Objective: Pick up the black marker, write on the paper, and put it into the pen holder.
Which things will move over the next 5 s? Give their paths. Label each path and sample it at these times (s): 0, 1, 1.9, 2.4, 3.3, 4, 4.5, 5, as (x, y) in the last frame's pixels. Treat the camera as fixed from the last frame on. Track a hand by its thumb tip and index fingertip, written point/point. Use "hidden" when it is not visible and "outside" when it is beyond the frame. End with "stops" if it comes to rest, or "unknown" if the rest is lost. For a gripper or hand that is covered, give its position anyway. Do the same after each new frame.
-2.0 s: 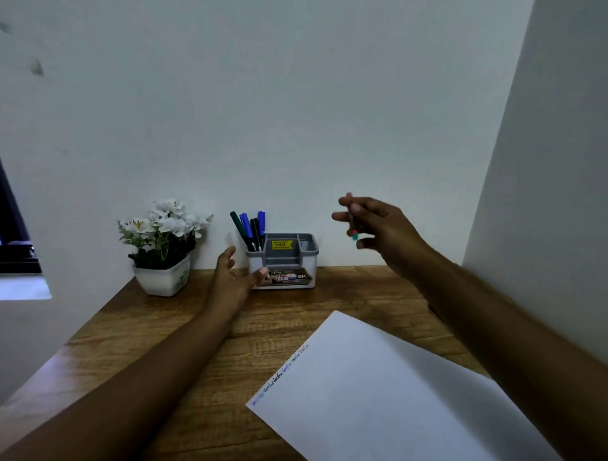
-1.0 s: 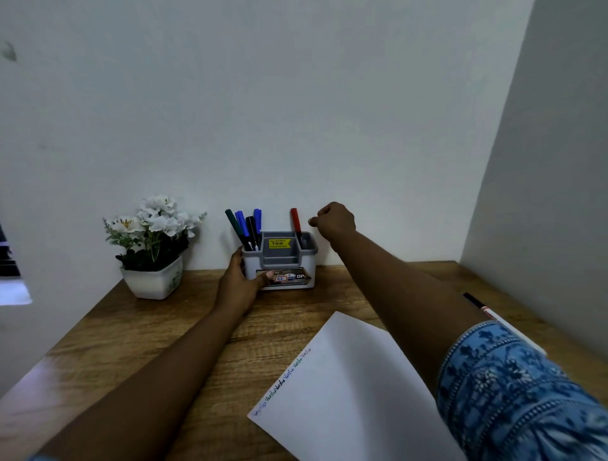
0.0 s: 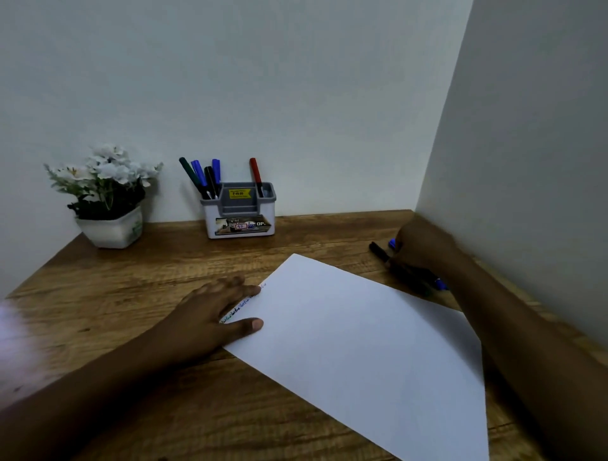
black marker with teal end: (397, 265) (281, 259) (336, 198) (294, 245) (300, 246) (300, 245) (305, 241) (301, 245)
black marker cap: (378, 251) (246, 264) (244, 301) (243, 306) (250, 308) stops
left hand: (262, 321)/(266, 283) (255, 268)/(265, 273) (253, 309)/(270, 293) (257, 314)/(270, 300) (253, 314)/(274, 299) stops
right hand: (388, 261)/(402, 256) (275, 263)/(275, 256) (317, 231)/(308, 212) (267, 256)/(259, 259) (271, 270)/(269, 271) (272, 270)/(270, 270) (271, 263)/(272, 263) (273, 272)/(270, 273)

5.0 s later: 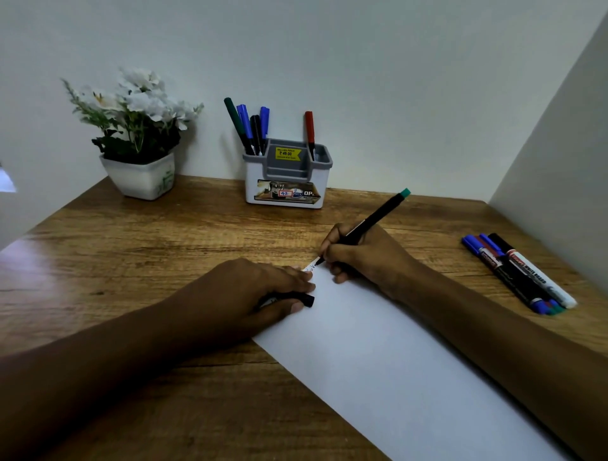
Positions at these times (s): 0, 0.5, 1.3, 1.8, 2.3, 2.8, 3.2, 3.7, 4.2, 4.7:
black marker with teal end: (364, 226) (362, 225) (364, 225) (365, 224) (403, 190) (398, 152) (371, 164) (345, 197) (398, 125) (342, 108)
black marker cap: (296, 298) (296, 298) (297, 298) (298, 299) (287, 275) (272, 215) (277, 217) (283, 223) (400, 76) (360, 80)
left hand: (302, 308)/(325, 290) (301, 306)/(326, 289) (302, 309)/(325, 288) (303, 308)/(325, 290) (305, 287)/(314, 265) (277, 230)/(278, 213) (277, 231)/(283, 214) (279, 233)/(290, 227) (268, 193)/(227, 154) (282, 190)/(252, 152)
right hand: (322, 254)/(319, 254) (323, 251)/(319, 253) (322, 249)/(321, 251) (323, 248)/(324, 251) (345, 209)/(350, 209) (350, 166)/(325, 180) (329, 178)/(330, 188) (293, 214)/(301, 215) (390, 119)/(379, 110) (330, 111)/(344, 111)

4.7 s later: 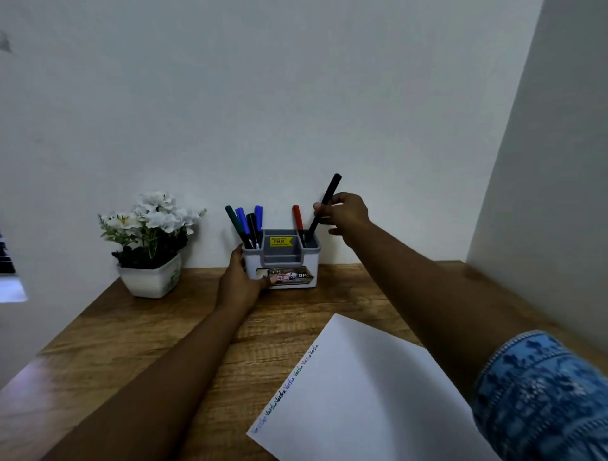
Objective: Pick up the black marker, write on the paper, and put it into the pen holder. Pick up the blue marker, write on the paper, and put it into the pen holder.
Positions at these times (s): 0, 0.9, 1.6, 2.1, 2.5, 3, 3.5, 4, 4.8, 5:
black marker with teal end: (322, 206) (309, 231) stops
black marker cap: (333, 185) (310, 225) stops
thick blue permanent marker: (485, 334) (485, 334) (479, 337) (377, 336) (365, 325) (418, 306) (417, 326) (359, 305) (351, 314) (353, 314)
blue marker cap: (455, 309) (455, 309) (439, 310) (329, 323) (312, 311) (228, 263) (309, 354) (307, 384) (309, 379) (309, 379)
left hand: (278, 275)/(249, 244) (299, 334)/(288, 296) (320, 398)/(328, 353) (329, 340)/(335, 315) (318, 313)/(324, 303) (224, 260)/(234, 256) (314, 358)/(326, 344) (314, 394)/(321, 363) (311, 386)/(323, 362) (312, 386)/(323, 361)
right hand: (313, 207)/(324, 206) (395, 262)/(404, 260) (452, 323)/(467, 316) (365, 334)/(364, 320) (346, 321)/(349, 311) (391, 297)/(395, 294) (389, 291)/(376, 290) (331, 305)/(329, 313) (324, 331)/(324, 332) (328, 331)/(327, 331)

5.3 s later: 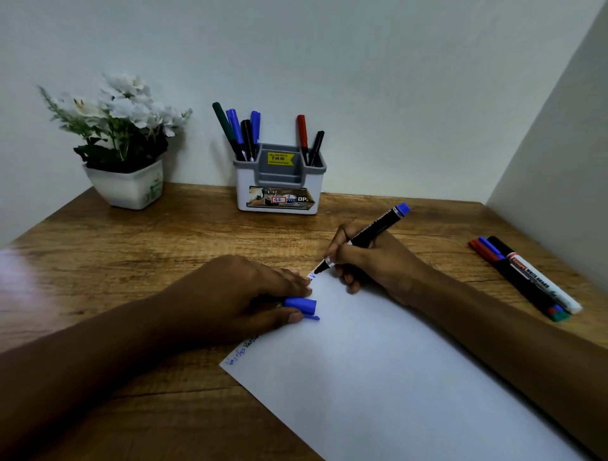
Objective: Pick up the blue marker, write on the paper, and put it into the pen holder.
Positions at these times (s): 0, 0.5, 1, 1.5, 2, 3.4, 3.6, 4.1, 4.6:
thick blue permanent marker: (363, 239) (361, 237) (364, 236) (365, 234) (381, 225) (373, 191) (373, 189) (363, 204) (331, 194)
blue marker cap: (301, 307) (301, 307) (301, 307) (301, 307) (301, 307) (294, 207) (295, 207) (293, 207) (268, 183)
left hand: (303, 314)/(317, 289) (304, 312)/(317, 289) (305, 315)/(318, 290) (303, 317)/(316, 289) (303, 314)/(316, 289) (293, 215)/(296, 205) (295, 215)/(298, 208) (300, 219)/(302, 192) (272, 191)/(280, 186)
right hand: (328, 255)/(327, 258) (328, 254)/(327, 258) (330, 254)/(330, 258) (330, 251)/(335, 255) (345, 232)/(348, 240) (351, 194)/(345, 189) (355, 196)/(340, 192) (350, 200)/(330, 200) (385, 188)/(368, 195)

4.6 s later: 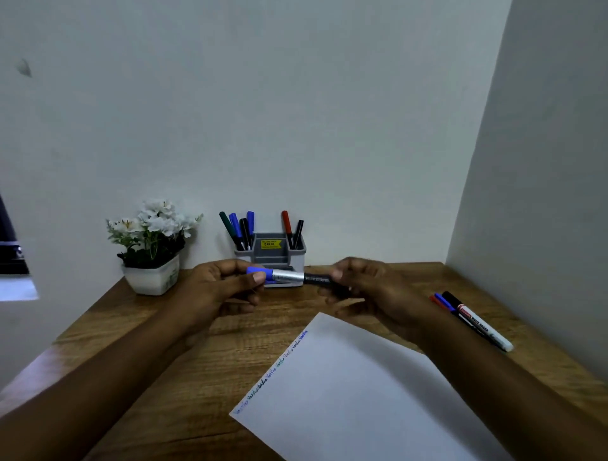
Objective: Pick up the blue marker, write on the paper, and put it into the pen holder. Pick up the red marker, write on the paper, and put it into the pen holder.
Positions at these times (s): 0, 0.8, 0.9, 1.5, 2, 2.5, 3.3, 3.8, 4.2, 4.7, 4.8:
thick blue permanent marker: (300, 278) (279, 194) (274, 196) (264, 236) stops
blue marker cap: (259, 274) (282, 168) (273, 172) (260, 232) stops
red-capped marker: (458, 318) (458, 318) (458, 318) (458, 318) (458, 318) (458, 318) (339, 323) (320, 317) (323, 308) (347, 295) (343, 300)
red marker cap: (436, 300) (436, 300) (436, 300) (436, 300) (436, 300) (436, 300) (309, 324) (291, 316) (292, 307) (240, 281) (258, 291)
left hand: (262, 279)/(268, 274) (278, 272)/(231, 235) (278, 270)/(236, 236) (276, 272)/(237, 241) (295, 350)/(283, 311) (296, 365)/(297, 328) (300, 328)/(306, 302) (301, 326)/(306, 313) (301, 317)/(304, 293) (247, 286)/(247, 270) (268, 300)/(270, 282)
right hand: (332, 272)/(324, 276) (270, 211)/(279, 202) (268, 212)/(276, 203) (267, 223)/(278, 216) (386, 281)/(388, 280) (447, 323)/(456, 309) (343, 328)/(340, 321) (320, 320)/(318, 314) (321, 312)/(316, 305) (342, 294)/(341, 300) (335, 302)/(330, 298)

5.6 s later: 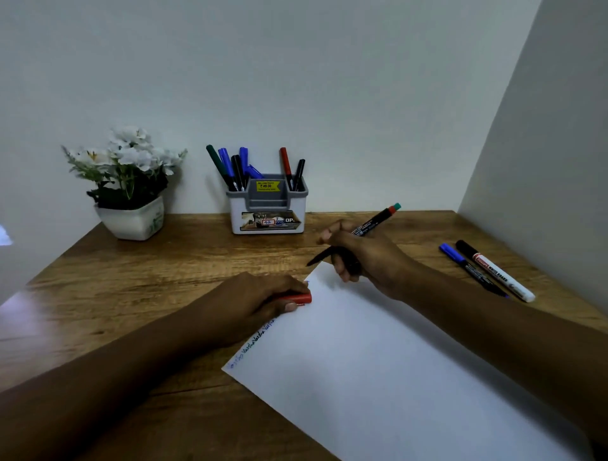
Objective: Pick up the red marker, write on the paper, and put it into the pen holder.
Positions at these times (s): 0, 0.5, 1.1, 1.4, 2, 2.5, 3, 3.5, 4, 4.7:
red-capped marker: (355, 234) (350, 242) (344, 241) (345, 241) (346, 240) (348, 239) (348, 239) (349, 239) (377, 199) (356, 215)
red marker cap: (295, 299) (299, 304) (299, 305) (300, 305) (300, 305) (300, 304) (299, 305) (299, 306) (285, 290) (283, 248)
left hand: (300, 302)/(315, 284) (297, 305)/(317, 285) (298, 306)/(317, 286) (297, 306)/(317, 286) (299, 306)/(318, 285) (297, 306)/(318, 285) (296, 307)/(317, 286) (299, 308)/(317, 284) (295, 295)/(305, 280) (282, 252)/(288, 244)
right hand: (324, 233)/(321, 243) (318, 267)/(314, 266) (312, 268)/(311, 268) (314, 267)/(312, 268) (316, 266)/(313, 266) (316, 265)/(312, 265) (317, 265)/(314, 266) (318, 263)/(317, 265) (332, 215)/(338, 211) (327, 210)/(328, 220)

